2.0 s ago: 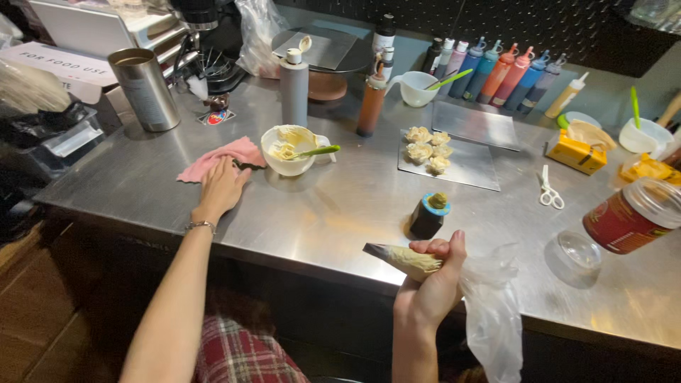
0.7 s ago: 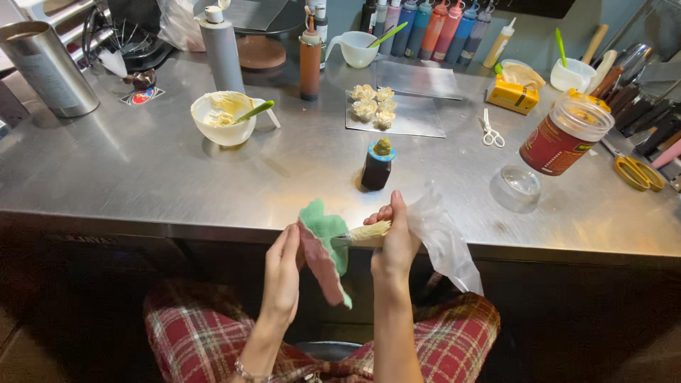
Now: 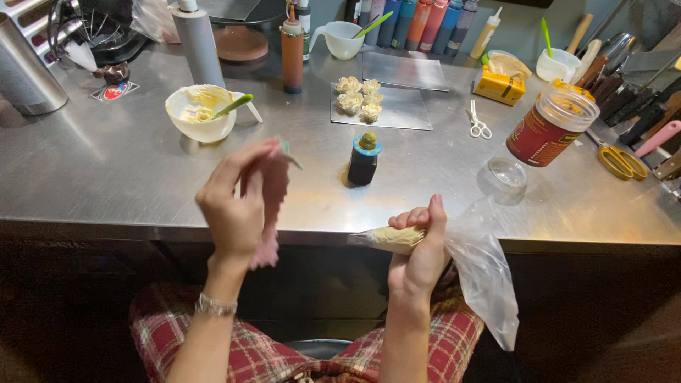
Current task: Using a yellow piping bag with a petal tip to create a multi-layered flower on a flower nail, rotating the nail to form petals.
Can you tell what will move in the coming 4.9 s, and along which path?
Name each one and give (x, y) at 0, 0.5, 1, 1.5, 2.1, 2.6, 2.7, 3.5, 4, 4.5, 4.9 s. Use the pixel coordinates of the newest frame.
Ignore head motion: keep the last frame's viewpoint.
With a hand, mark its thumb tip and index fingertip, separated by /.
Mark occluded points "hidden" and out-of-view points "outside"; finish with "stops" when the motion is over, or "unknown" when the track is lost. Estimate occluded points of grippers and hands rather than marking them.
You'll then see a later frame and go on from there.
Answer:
pink cloth with green underside: (272, 204) (289, 190) (293, 189) (270, 200) (265, 194) (274, 195) stops
piping bag of yellow cream: (411, 238) (421, 238) (403, 232) (397, 231) (407, 232) (403, 227) (408, 218) (401, 239) (436, 235) (447, 234) (437, 232)
left hand: (267, 154)/(275, 144) (299, 202)/(282, 182) (260, 168)/(247, 165) (234, 180)/(218, 186) (314, 202)/(307, 182) (389, 250)/(400, 209) (390, 223)/(408, 205) (429, 92)/(438, 120) (463, 159)/(456, 172) (444, 255)/(458, 210) (378, 181)/(372, 158)
right hand: (441, 199)/(420, 223) (454, 201)/(433, 221) (431, 196)/(414, 211) (423, 194)/(407, 210) (439, 195)/(419, 209) (436, 203)/(392, 204) (436, 195)/(408, 194) (418, 197)/(392, 215) (461, 202)/(464, 168) (486, 214)/(460, 202) (470, 211)/(448, 211)

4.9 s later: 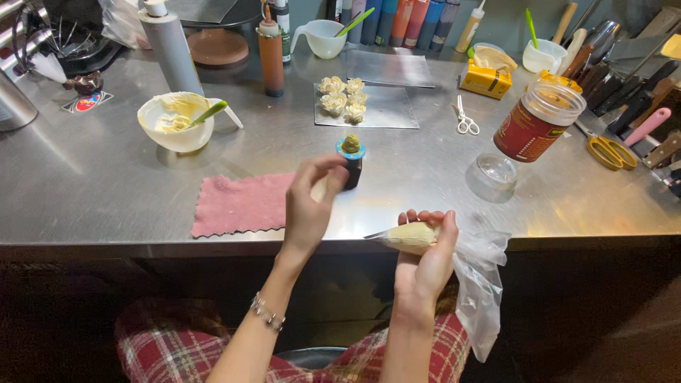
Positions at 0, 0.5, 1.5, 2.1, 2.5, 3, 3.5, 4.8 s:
piping bag of yellow cream: (421, 237) (434, 242) (411, 279) (400, 283) (401, 285) (400, 284) (401, 291) (407, 291)
blue flower nail with cream bud: (350, 147) (351, 145) (316, 292) (316, 301) (320, 303) (319, 303) (320, 304) (314, 313)
left hand: (358, 187)/(351, 164) (349, 155)/(347, 145) (313, 295)/(320, 288) (311, 301)/(320, 292) (316, 304)/(324, 293) (314, 304)/(324, 295) (317, 304)/(325, 297) (312, 309)/(316, 302)
right hand: (454, 214)/(432, 215) (471, 223)/(450, 222) (452, 246)/(432, 265) (445, 244)/(420, 275) (448, 242)/(426, 281) (450, 241)/(423, 279) (455, 242)/(426, 286) (464, 248)/(432, 286)

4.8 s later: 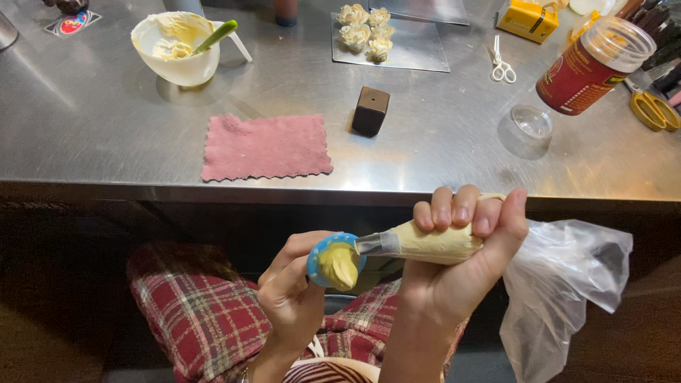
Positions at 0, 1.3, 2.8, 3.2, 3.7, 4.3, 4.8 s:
piping bag of yellow cream: (447, 243) (445, 261) (441, 265) (437, 250) (434, 253) (437, 263) (433, 257)
left hand: (334, 257)/(338, 250) (337, 259)/(339, 250) (335, 261)/(334, 254) (334, 259)/(334, 256) (333, 261)/(331, 258) stops
right hand: (522, 196)/(478, 238) (522, 205)/(476, 262) (517, 210)/(472, 267) (510, 198)/(469, 249) (514, 202)/(469, 251) (514, 207)/(470, 267) (508, 202)/(466, 257)

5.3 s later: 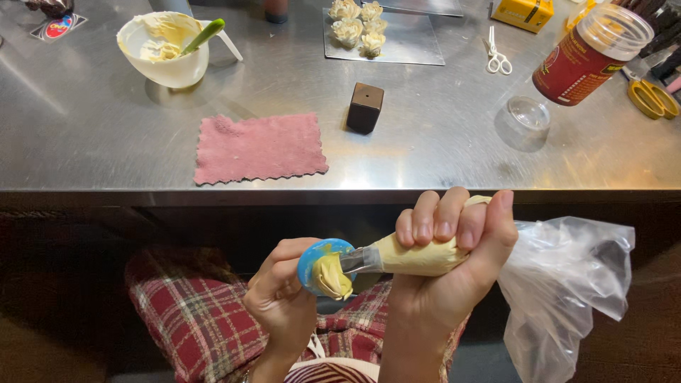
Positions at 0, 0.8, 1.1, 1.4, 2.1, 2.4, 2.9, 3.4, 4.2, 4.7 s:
piping bag of yellow cream: (428, 254) (435, 265) (430, 259) (430, 252) (435, 267) (437, 272) (434, 264) (442, 247) (430, 258) (432, 264)
right hand: (509, 196)/(462, 250) (511, 205)/(468, 264) (506, 199)/(465, 257) (511, 199)/(465, 248) (516, 205)/(470, 264) (519, 209)/(472, 272) (511, 202)/(469, 261) (523, 200)/(478, 239) (509, 197)/(465, 244) (509, 201)/(467, 254)

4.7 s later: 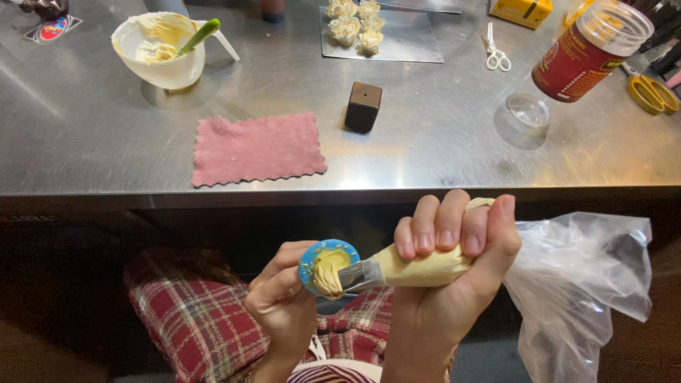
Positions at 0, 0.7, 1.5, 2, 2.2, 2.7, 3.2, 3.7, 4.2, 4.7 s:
piping bag of yellow cream: (432, 266) (432, 253) (431, 272) (430, 265) (426, 254) (424, 265) (425, 279) (425, 270) (434, 251) (430, 259)
right hand: (508, 201)/(467, 255) (512, 196)/(468, 241) (508, 205)/(466, 261) (504, 203)/(466, 255) (503, 198)/(464, 244) (504, 203)/(459, 253) (507, 212)/(464, 270) (503, 205)/(463, 259) (515, 197)/(475, 240) (510, 201)/(465, 248)

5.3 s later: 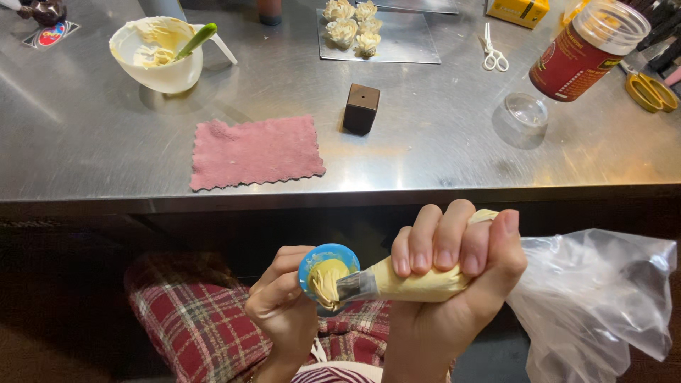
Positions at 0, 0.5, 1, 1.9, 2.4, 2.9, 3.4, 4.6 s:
piping bag of yellow cream: (428, 281) (427, 274) (424, 265) (426, 280) (428, 256) (422, 269) (426, 282) (434, 259)
right hand: (513, 217)/(466, 274) (509, 211)/(465, 266) (503, 204)/(459, 252) (507, 214)/(464, 271) (509, 201)/(465, 246) (502, 204)/(459, 255) (507, 215)/(464, 272) (516, 201)/(472, 244)

